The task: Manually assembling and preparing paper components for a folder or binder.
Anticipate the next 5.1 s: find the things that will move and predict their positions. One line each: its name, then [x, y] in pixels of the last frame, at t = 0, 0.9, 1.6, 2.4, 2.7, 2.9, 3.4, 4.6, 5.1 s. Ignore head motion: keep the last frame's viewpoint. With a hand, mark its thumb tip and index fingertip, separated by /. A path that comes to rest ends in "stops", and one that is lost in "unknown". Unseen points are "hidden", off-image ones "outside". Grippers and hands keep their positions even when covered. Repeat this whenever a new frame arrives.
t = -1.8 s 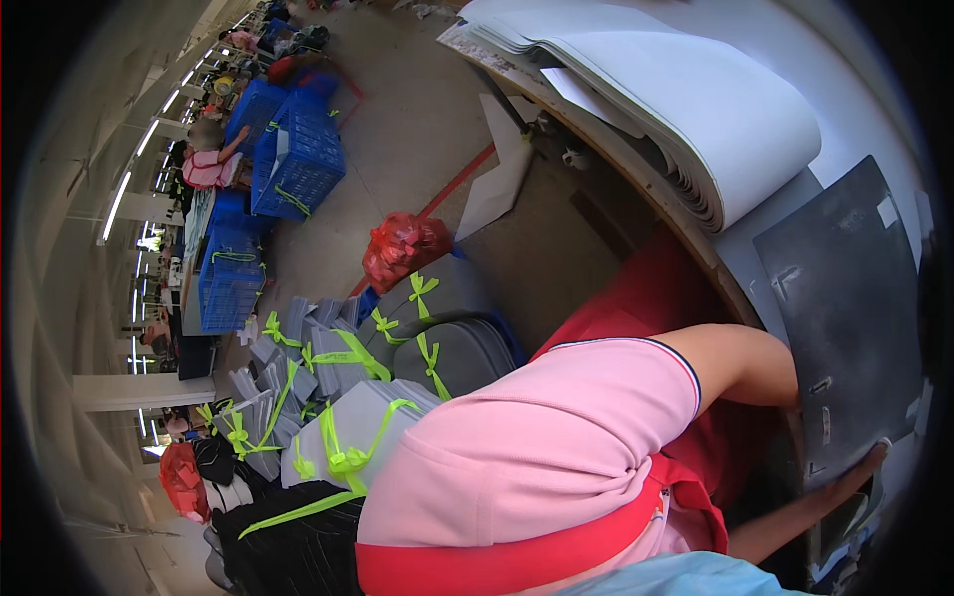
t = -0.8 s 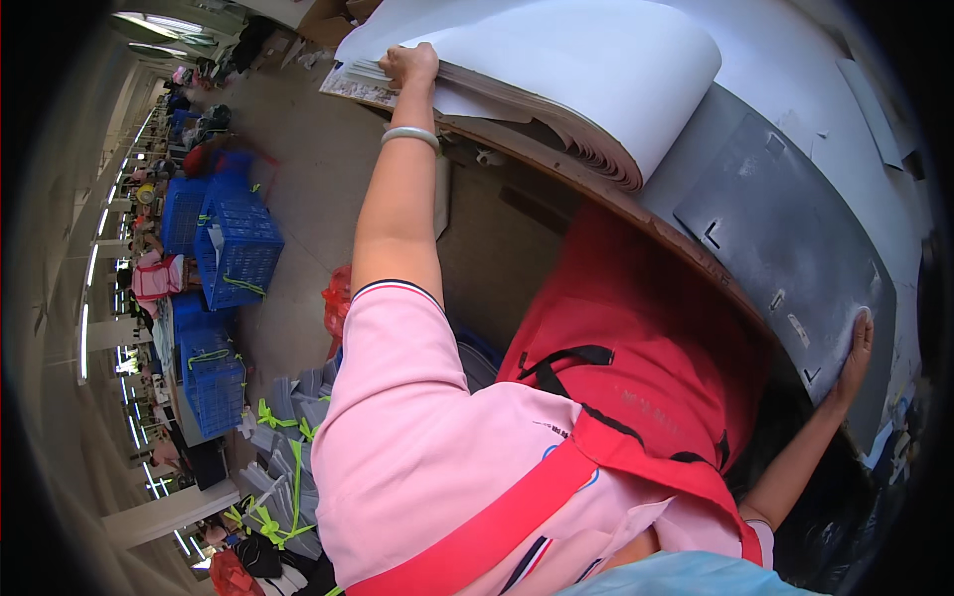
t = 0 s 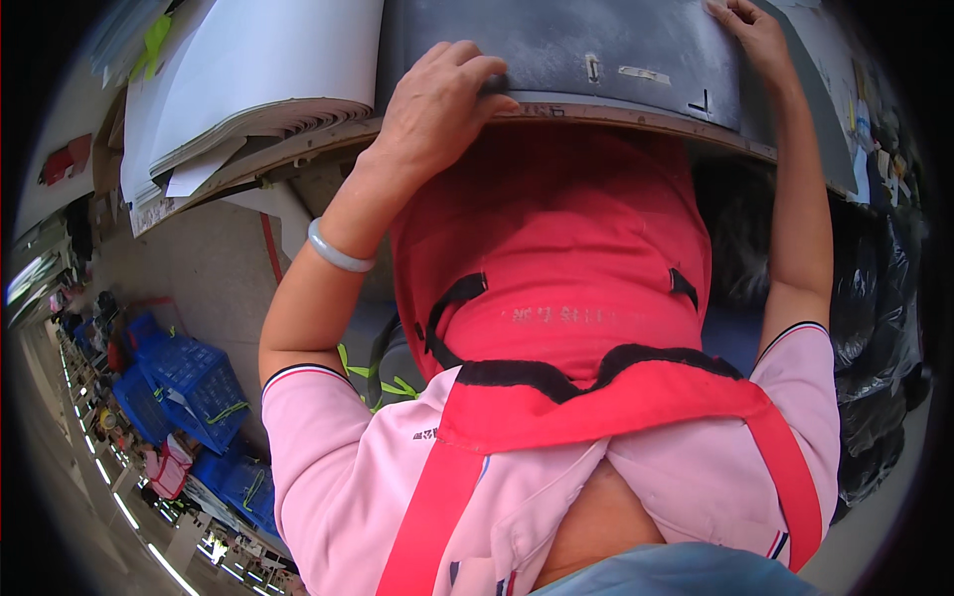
dark gray slotted template: [581, 30] [588, 45] [583, 39] [531, 17] stops
white tailor's chalk: [711, 4] hidden hidden [716, 90] [702, 103] [718, 104] [727, 41] outside outside
left hand: [508, 99]/[499, 69] [515, 99]/[510, 83] [512, 96]/[504, 82] [641, 41]/[640, 23] [643, 41]/[642, 23] [645, 43]/[641, 24] [642, 37]/[645, 15] [641, 45]/[646, 24] [649, 53]/[652, 22]
right hand: [717, 7]/[724, 18] [712, 10]/[718, 19] [703, 6]/[710, 15] [719, 97]/[718, 89] [709, 107]/[708, 99] [714, 109]/[719, 108] [726, 45]/[723, 35] outside outside

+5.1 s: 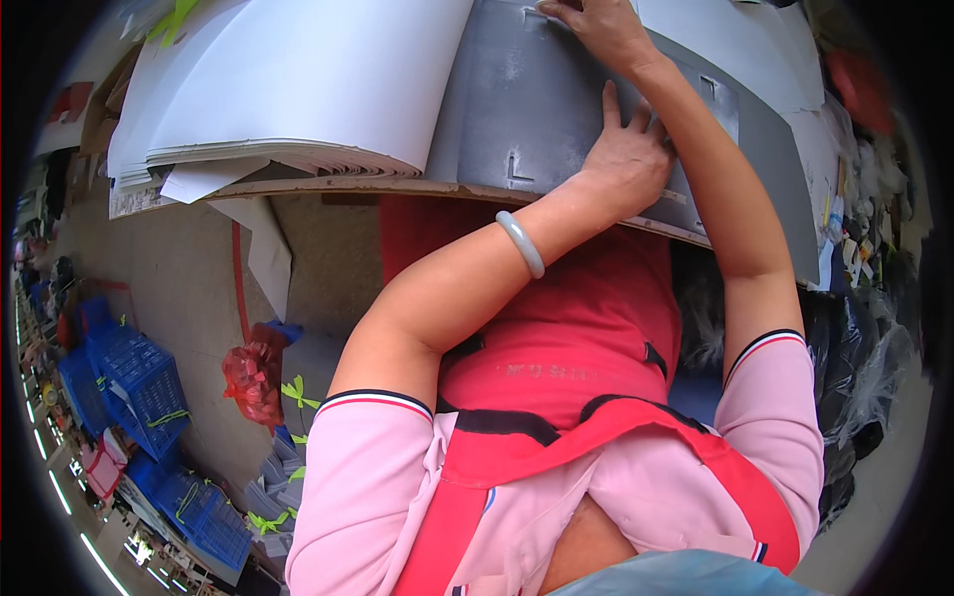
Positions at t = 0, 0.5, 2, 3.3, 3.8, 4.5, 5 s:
dark gray slotted template: [593, 104] [593, 104] [593, 104] [622, 132] [680, 139] [645, 101] [664, 80]
white tailor's chalk: [540, 7] [537, 6] [517, 158] [805, 166] [829, 165] [804, 158] [775, 166]
gray sheet with white backing: [450, 112] [450, 112] [450, 112] hidden [468, 129] [488, 128] [357, 48]
left hand: [666, 158]/[675, 129] [668, 158]/[676, 133] [672, 160]/[677, 129] [651, 265]/[666, 258] [594, 192]/[600, 168] [747, 169]/[755, 157] unknown
right hand: [546, 5]/[551, 3] [539, 1]/[547, 0] [515, 167]/[525, 147] [805, 174]/[800, 155] [837, 168]/[833, 151] [807, 166]/[795, 146] [775, 169]/[752, 142]

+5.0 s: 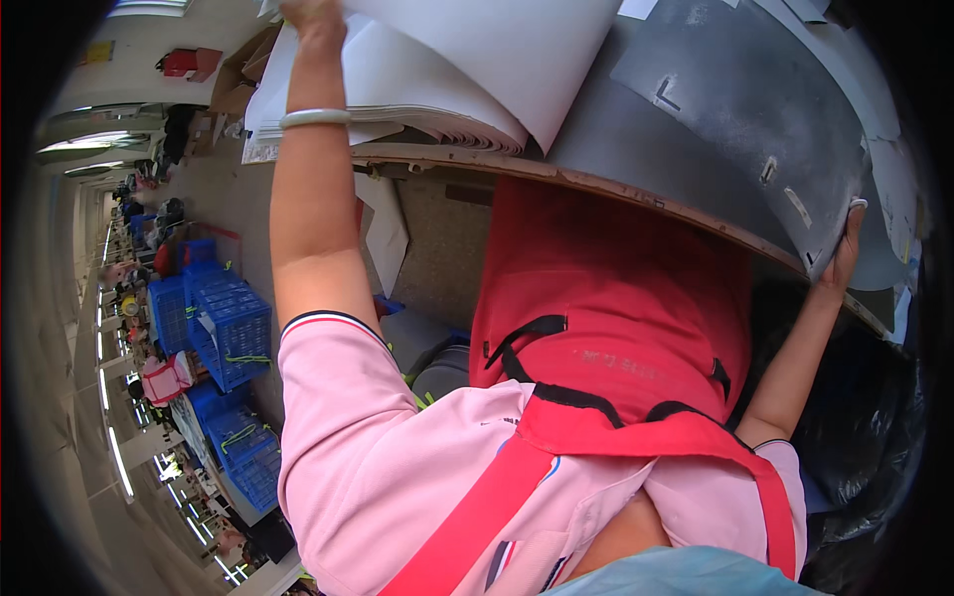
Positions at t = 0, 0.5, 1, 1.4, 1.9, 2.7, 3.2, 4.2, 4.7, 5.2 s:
dark gray slotted template: [760, 112] [727, 136] [711, 155] [706, 161] [701, 162] [705, 163] [710, 148] [689, 119] stops
white tailor's chalk: [859, 204] [840, 165] [818, 160] [815, 163] hidden hidden hidden [781, 233] [798, 240] [797, 109]
gray sheet with white backing: [499, 52] [475, 67] stops
left hand: outside [347, 39]/[336, 27] [631, 183]/[637, 161] [629, 181]/[636, 163] [631, 182]/[633, 169] [630, 180]/[629, 169] [688, 205]/[685, 188] [746, 172]/[749, 151] [748, 169]/[751, 148] [742, 181]/[750, 160]
right hand: [858, 206]/[840, 180] [845, 175]/[833, 166] [819, 165]/[819, 175] [816, 164]/[817, 176] [815, 163]/[817, 174] [812, 161]/[813, 171] [816, 164]/[816, 166] [783, 237]/[786, 230] [792, 236]/[796, 231] [798, 109]/[801, 111]

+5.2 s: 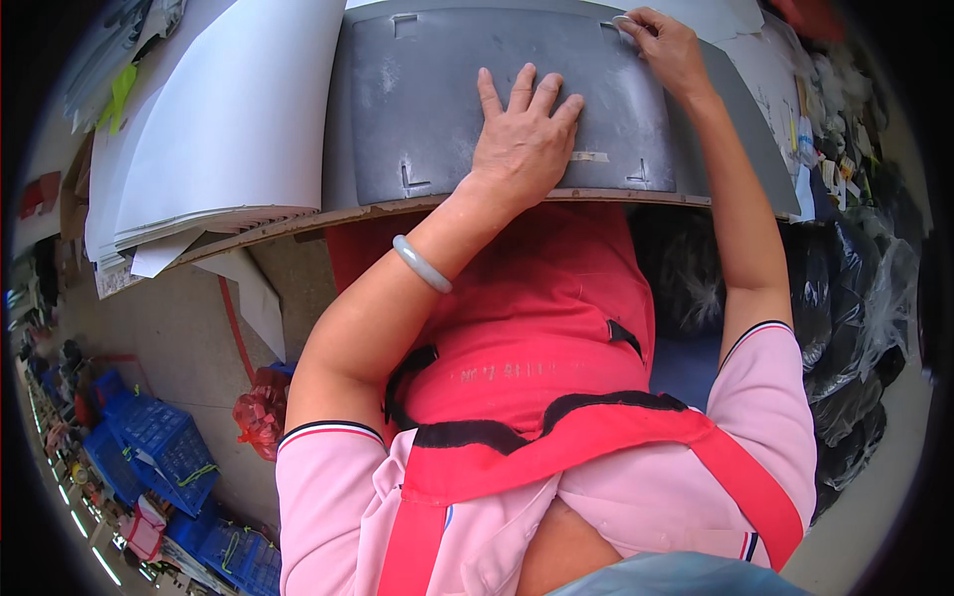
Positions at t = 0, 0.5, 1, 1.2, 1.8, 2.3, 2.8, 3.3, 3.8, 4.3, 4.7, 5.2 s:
dark gray slotted template: [507, 92] [507, 92] [507, 92] [507, 92] [507, 92] [507, 92] [507, 92] [507, 92] [507, 92] [522, 93] [550, 112] [608, 103]
white tailor's chalk: [620, 22] [625, 20] [608, 1] outside [491, 5] [414, 22] [427, 160] [419, 159] [662, 66] [675, 75] [739, 62] [721, 84]
gray sheet with white backing: [340, 127] [340, 127] [340, 127] [340, 127] [340, 127] [340, 127] [340, 127] [340, 127] [340, 127] [340, 127] [340, 127] [383, 154]
right hand: [621, 22]/[625, 23] [626, 23]/[635, 26] outside outside [407, 5]/[418, 2] [419, 15]/[426, 16] [415, 147]/[427, 142] [418, 164]/[428, 143] [655, 65]/[664, 68] [680, 80]/[672, 73] [748, 77]/[740, 58] [723, 98]/[696, 77]

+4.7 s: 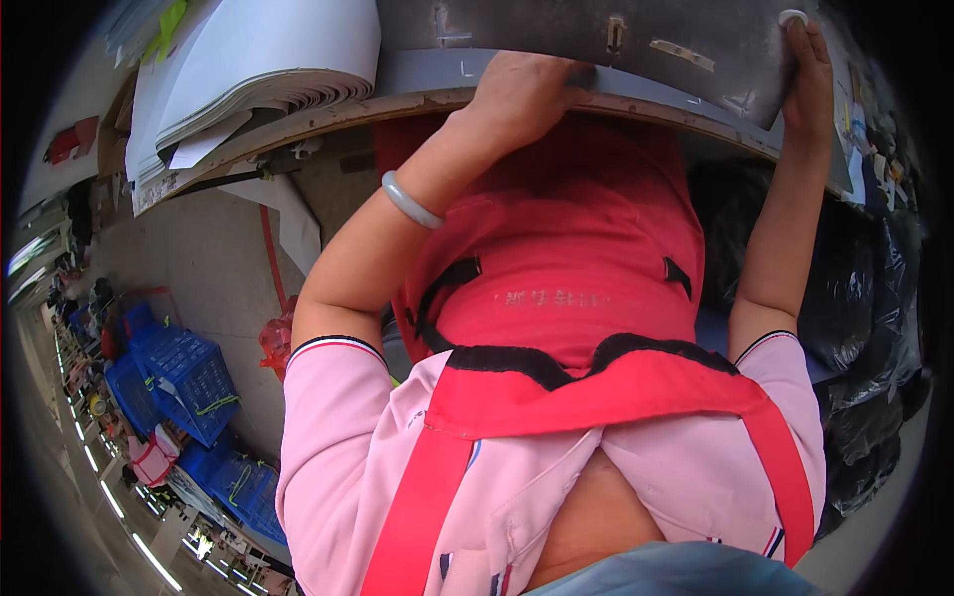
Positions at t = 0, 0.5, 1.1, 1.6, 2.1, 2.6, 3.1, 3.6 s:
dark gray slotted template: [611, 27] [668, 38] [668, 42] [679, 50] [679, 52] [688, 58] stops
white tailor's chalk: [792, 18] [779, 45] [774, 48] [775, 49] hidden hidden hidden hidden
gray sheet with white backing: [432, 70] [445, 49] [443, 50] [448, 46] [438, 44] stops
left hand: [591, 91]/[593, 58] [582, 85]/[584, 63] [597, 87]/[589, 77] [614, 84]/[611, 78] [604, 72]/[602, 74] [606, 85]/[605, 79] [598, 82]/[600, 76] [588, 84]/[588, 77]
right hand: [801, 32]/[793, 15] [781, 56]/[755, 36] [777, 60]/[751, 40] [794, 66]/[771, 40] [771, 45]/[751, 28] [795, 63]/[771, 34] [794, 64]/[771, 35] [767, 45]/[752, 29]

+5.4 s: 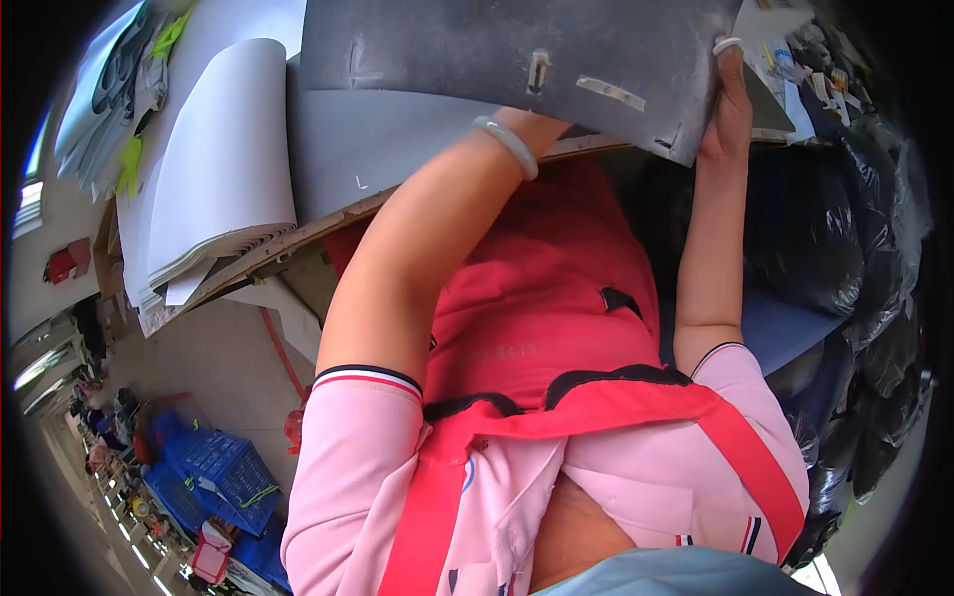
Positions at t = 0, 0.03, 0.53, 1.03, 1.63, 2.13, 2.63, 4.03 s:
dark gray slotted template: [522, 37] [516, 44] [584, 21] [479, 72] [473, 104] [474, 107] [469, 109] [418, 111]
white tailor's chalk: [726, 45] [721, 47] [728, 61] [602, 12] [594, 21] hidden hidden [592, 70]
gray sheet with white backing: [388, 137] [370, 150] [259, 124] [235, 173] stops
left hand: [628, 52]/[636, 35] [600, 35]/[605, 17] [99, 188]/[95, 190] [142, 255]/[123, 267] [416, 181]/[408, 159] [413, 179]/[402, 163] [409, 183]/[398, 168] [512, 96]/[508, 80]
right hand: [733, 54]/[702, 27] [734, 56]/[705, 31] [723, 60]/[691, 48] [609, 16]/[604, 18] [593, 24]/[602, 37] [591, 28]/[600, 38] [582, 31]/[592, 40] [599, 70]/[601, 71]

